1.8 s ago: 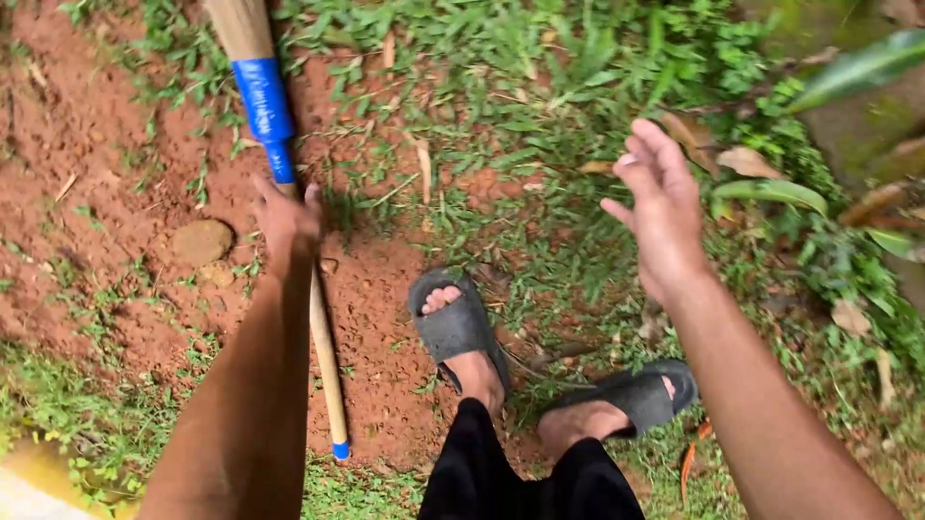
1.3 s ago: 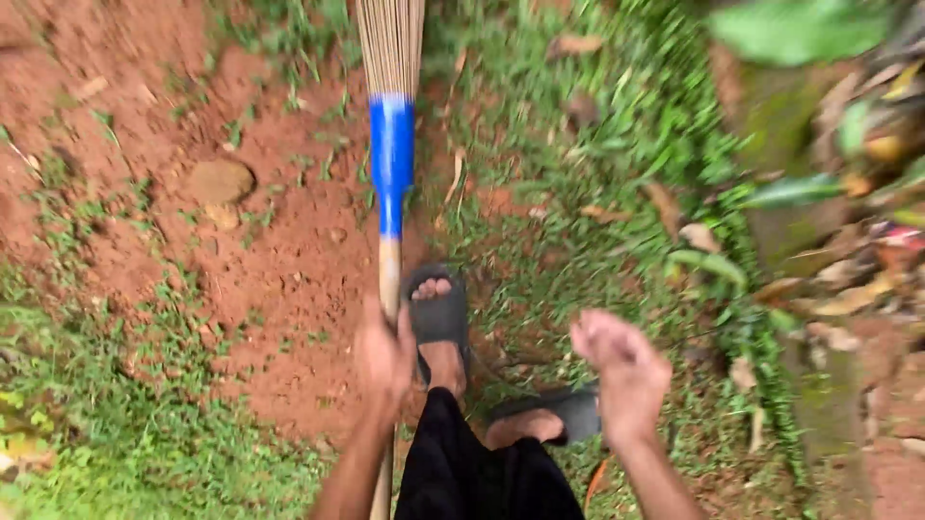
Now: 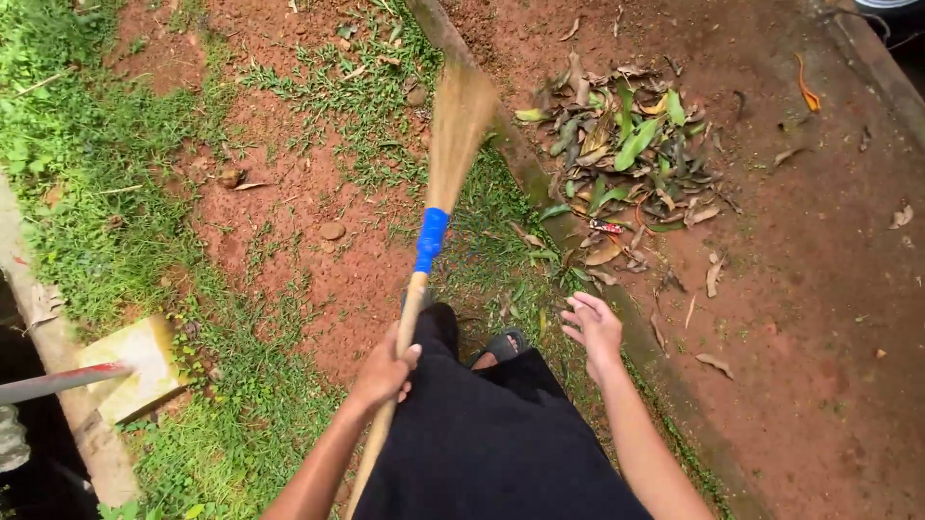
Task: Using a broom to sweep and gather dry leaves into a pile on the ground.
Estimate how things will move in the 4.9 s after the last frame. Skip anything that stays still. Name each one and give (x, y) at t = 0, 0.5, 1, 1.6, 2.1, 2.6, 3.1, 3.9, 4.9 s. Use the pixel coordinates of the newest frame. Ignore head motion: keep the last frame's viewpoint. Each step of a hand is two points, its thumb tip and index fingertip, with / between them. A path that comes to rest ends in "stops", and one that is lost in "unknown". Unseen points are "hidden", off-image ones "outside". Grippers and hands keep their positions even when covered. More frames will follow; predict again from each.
stick broom with wooden handle and blue collar: (425, 263) (476, 357) (425, 358) (499, 402) (599, 433) (585, 470) (621, 478) (864, 444) (868, 288)
left hand: (417, 349)/(403, 324) (461, 418)/(454, 404) (404, 443)/(396, 407) (479, 509)/(464, 462) outside/(577, 481) outside/(581, 514) outside outside/(897, 504) outside/(903, 335)
right hand: (577, 307)/(577, 294) (581, 425)/(581, 410) (575, 502)/(583, 479) (689, 510)/(680, 484) outside/(785, 500) (797, 429)/(774, 417) (856, 389)/(826, 378) outside outside

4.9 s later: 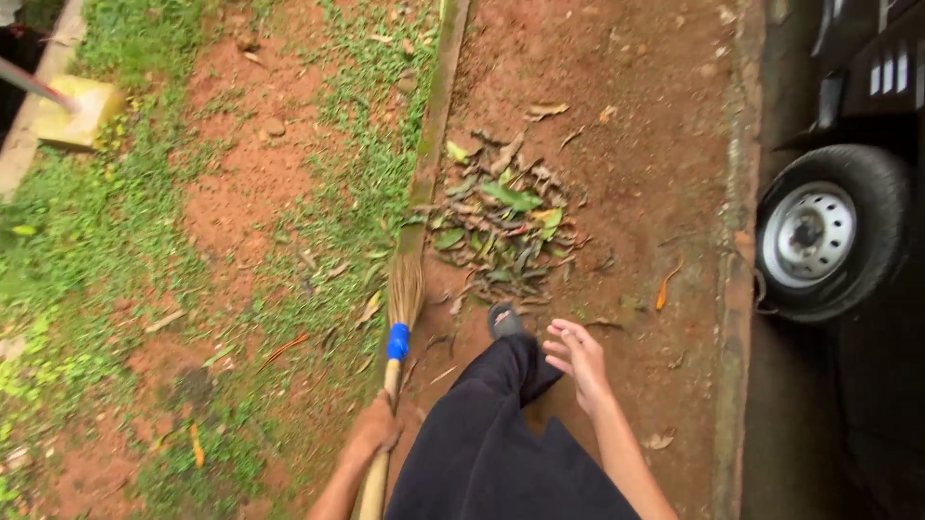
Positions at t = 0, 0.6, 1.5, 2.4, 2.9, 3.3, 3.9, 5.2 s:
stick broom with wooden handle and blue collar: (396, 357) (508, 210) (661, 134) (685, 338) (741, 208) (697, 346) (705, 237) (548, 503)
pile of dry brown and green leaves: (500, 220) (558, 165) (602, 118) (691, 117) (722, 92) (525, 152) stops
left hand: (393, 419)/(390, 404) (522, 276)/(497, 255) (714, 169)/(684, 170) (755, 353)/(727, 360) (822, 251)/(770, 256) (781, 366)/(740, 378) (817, 274)/(756, 282) (620, 515)/(595, 516)
right hand: (565, 329)/(553, 323) (671, 185)/(654, 184) (783, 94)/(761, 103) (837, 150)/(810, 159) (854, 137)/(826, 146) (808, 157)/(784, 169) (718, 140)/(703, 150) (704, 365)/(681, 362)

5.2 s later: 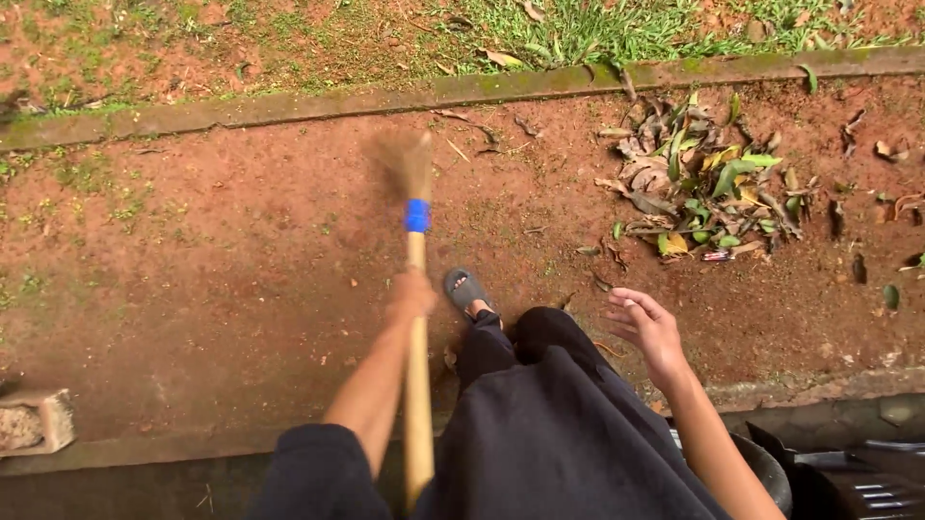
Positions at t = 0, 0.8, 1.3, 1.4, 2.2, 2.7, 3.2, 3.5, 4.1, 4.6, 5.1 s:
stick broom with wooden handle and blue collar: (416, 231) (528, 207) (689, 132) (656, 102) outside outside (641, 17) outside (726, 100) (877, 25) outside
pile of dry brown and green leaves: (699, 181) (699, 181) (699, 181) (699, 181) (699, 181) (699, 181) (699, 181) (699, 181) (814, 146) (911, 136) (909, 119)
left hand: (427, 295)/(415, 279) (520, 276)/(511, 263) (659, 209)/(638, 177) (635, 178)/(616, 148) (579, 60)/(581, 32) (614, 30)/(623, 13) (605, 56)/(603, 46) (651, 15)/(652, 2) (677, 132)/(682, 106) (815, 44)/(827, 23) (893, 24)/(898, 33)
right hand: (626, 304)/(615, 290) (692, 292)/(678, 280) (795, 198)/(777, 188) (809, 198)/(790, 188) (746, 136)/(731, 129) (706, 108)/(693, 106) (724, 112)/(710, 114) (718, 129)/(703, 129) (803, 187)/(787, 180) (893, 206)/(881, 195) (895, 168)/(883, 161)

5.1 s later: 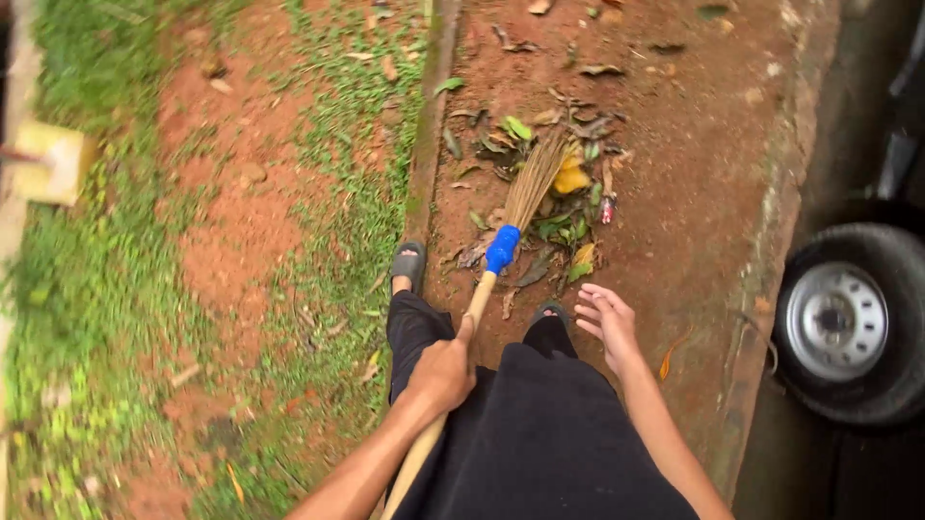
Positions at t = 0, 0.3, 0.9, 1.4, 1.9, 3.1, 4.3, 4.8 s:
stick broom with wooden handle and blue collar: (494, 267) (441, 232) (476, 341) (470, 138) (468, 270) (470, 479) (599, 427) (708, 431)
pile of dry brown and green leaves: (538, 195) (525, 155) (543, 183) (548, 178) (557, 131) stops
left hand: (464, 362)/(467, 316) (355, 329)/(384, 274) (388, 363)/(420, 336) (380, 173)/(377, 174) (319, 305)/(365, 275) (365, 480)/(400, 455) (521, 438)/(527, 421) (590, 514)/(587, 481)
right hand: (596, 295)/(583, 287) (517, 303)/(508, 296) (474, 380)/(475, 367) (471, 396)/(476, 384) (457, 379)/(460, 365) outside outside outside

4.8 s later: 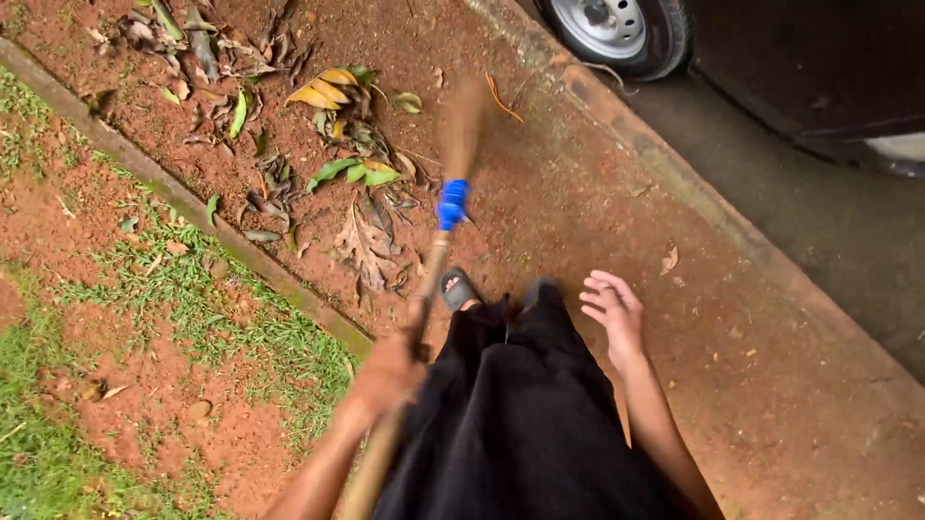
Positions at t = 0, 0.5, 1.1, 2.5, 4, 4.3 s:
stick broom with wooden handle and blue collar: (447, 225) (476, 139) (549, 106) (315, 73) outside outside
pile of dry brown and green leaves: (301, 130) (301, 130) (301, 130) outside outside outside
left hand: (428, 370)/(425, 349) (479, 216)/(472, 210) (577, 220)/(547, 193) (376, 132)/(354, 123) outside outside
right hand: (602, 285)/(592, 273) (669, 171)/(652, 167) (632, 111)/(614, 114) outside outside outside

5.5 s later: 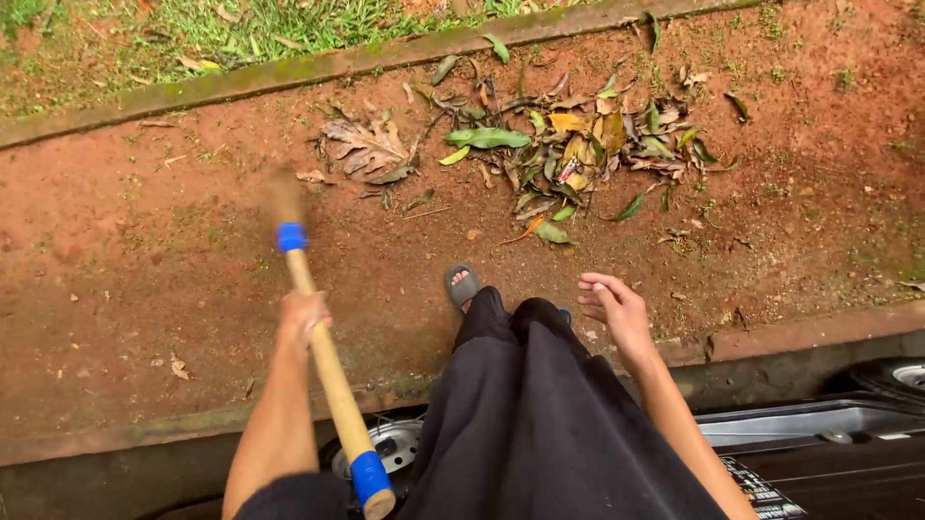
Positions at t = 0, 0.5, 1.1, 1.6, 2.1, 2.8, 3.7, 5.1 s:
stick broom with wooden handle and blue collar: (293, 248) (352, 268) (472, 230) (377, 245) (612, 253) (696, 234) (361, 259) (338, 162)
pile of dry brown and green leaves: (564, 147) (493, 135) (560, 138) (628, 119) (716, 124) (690, 128) (720, 106) (543, 38)
left hand: (321, 296)/(316, 295) (330, 391)/(322, 362) (462, 309)/(450, 286) (373, 360)/(356, 323) (620, 353)/(587, 327) (706, 318)/(674, 284) (400, 333)/(387, 324) (313, 268)/(316, 239)
right hand: (597, 286)/(584, 275) (534, 264)/(522, 255) (588, 290)/(577, 279) (628, 272)/(611, 265) (776, 270)/(756, 261) (797, 272)/(775, 265) (611, 193)/(604, 174) (452, 156)/(447, 153)

